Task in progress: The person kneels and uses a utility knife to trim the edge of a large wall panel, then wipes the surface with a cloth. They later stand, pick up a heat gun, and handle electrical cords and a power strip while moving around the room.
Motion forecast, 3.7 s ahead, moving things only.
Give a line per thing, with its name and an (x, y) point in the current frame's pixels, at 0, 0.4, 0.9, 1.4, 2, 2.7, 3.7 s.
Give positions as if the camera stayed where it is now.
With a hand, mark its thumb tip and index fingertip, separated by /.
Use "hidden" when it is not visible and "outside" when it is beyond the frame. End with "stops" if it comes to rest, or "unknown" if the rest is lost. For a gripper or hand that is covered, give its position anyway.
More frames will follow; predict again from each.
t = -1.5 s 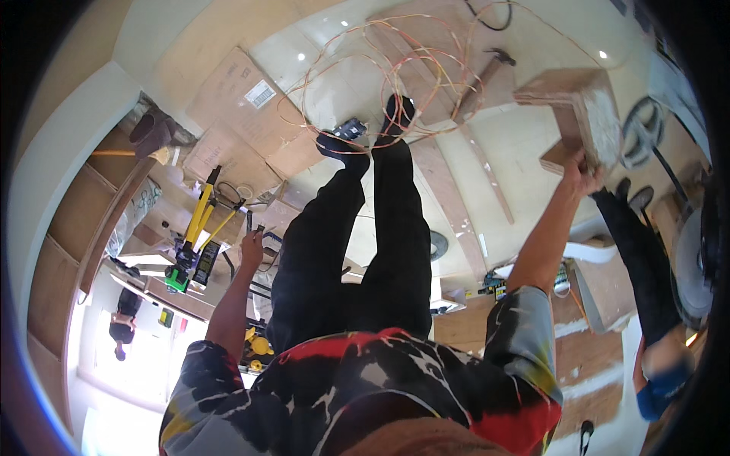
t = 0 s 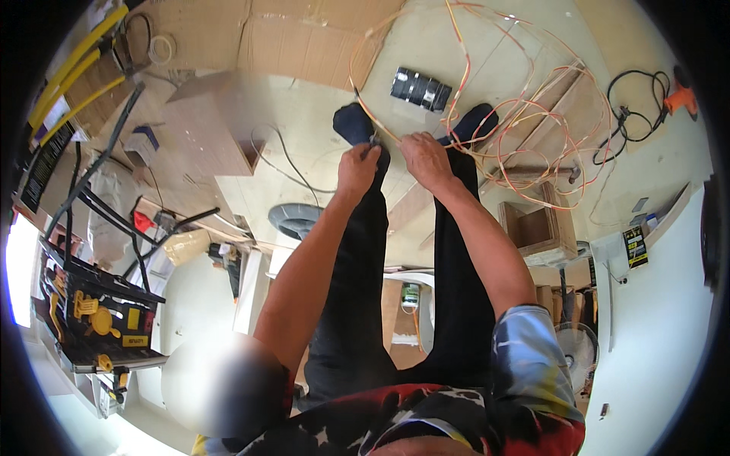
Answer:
black power strip: (420, 89) (418, 82) (411, 95) (408, 96) (405, 98) (406, 98) (421, 112)
orange and yellow extension cord: (513, 114) (540, 125) (543, 121) (543, 123) (544, 127) (540, 124) (521, 116)
thin fan cord with plug: (370, 147) (399, 104) (396, 114) (398, 113) (400, 109) (401, 107) hidden
left hand: (375, 151)/(372, 154) (407, 102)/(399, 103) (404, 115)/(397, 116) (402, 115)/(397, 117) (406, 107)/(396, 119) (412, 107)/(405, 117) (428, 360)/(423, 348)
right hand: (411, 144)/(408, 133) (436, 80)/(452, 63) (420, 80)/(434, 78) (417, 82)/(432, 81) (414, 83)/(432, 82) (412, 86)/(427, 83) (543, 288)/(537, 283)

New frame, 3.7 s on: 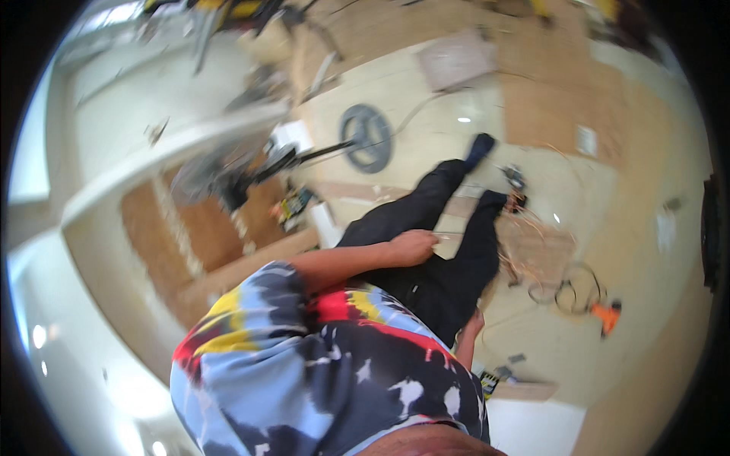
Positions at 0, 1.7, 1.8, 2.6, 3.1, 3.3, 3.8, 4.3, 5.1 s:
black power strip: (513, 178) (513, 178) (513, 178) (513, 178) (513, 178) (513, 178) (513, 178) (513, 178) (543, 201)
orange heat gun with black cord: (608, 316) (608, 316) (608, 316) (608, 316) (616, 320) (637, 312) (673, 276) (675, 271) (673, 285)
left hand: (433, 256)/(434, 248) (693, 182)/(691, 171) (692, 190)/(692, 180) (661, 235)/(663, 248) (613, 305)/(607, 308) (639, 294)/(636, 293) (661, 266)/(660, 267) (663, 258)/(663, 262) (650, 258)/(647, 266)
right hand: (474, 306)/(471, 302) (566, 174)/(557, 171) (573, 182)/(565, 177) (564, 276)/(567, 281) (630, 280)/(629, 287) (562, 242)/(562, 245) (510, 175)/(501, 173) (507, 168)/(496, 170) (543, 191)/(537, 194)

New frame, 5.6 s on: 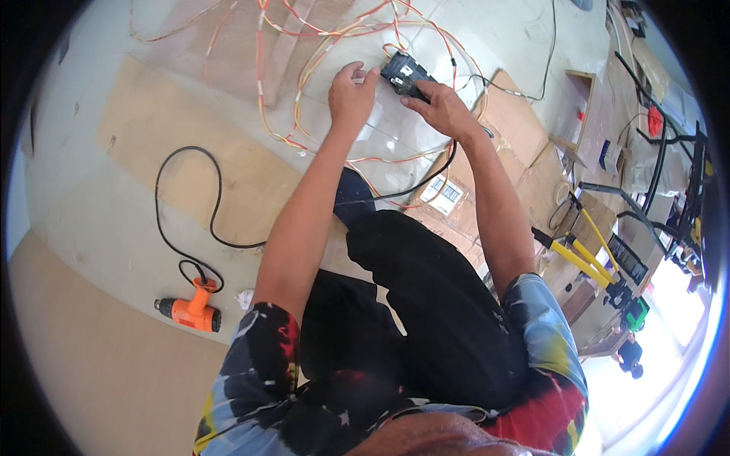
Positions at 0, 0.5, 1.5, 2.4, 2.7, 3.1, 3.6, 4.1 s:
black power strip: (406, 75) (411, 74) (428, 86) (464, 74) (404, 168) (404, 168) hidden hidden
orange heat gun with black cord: (192, 310) (192, 310) (192, 310) (192, 310) (192, 310) (192, 310) (193, 305) (147, 295)
black and yellow utility knife: (303, 314) (303, 314) (303, 314) (303, 314) (303, 314) (303, 314) (303, 314) (338, 308)
left hand: (376, 71)/(370, 73) (398, 73)/(393, 72) (409, 90)/(405, 89) (304, 266)/(306, 256) (284, 305)/(264, 314) (298, 297)/(265, 306) (352, 306)/(334, 304) (360, 298)/(349, 299)
right hand: (403, 99)/(410, 94) (437, 73)/(441, 72) (439, 78)/(448, 87) (454, 53)/(477, 53) (337, 128)/(340, 107) (215, 293)/(203, 287) (201, 294)/(187, 280) (156, 287)/(155, 279)

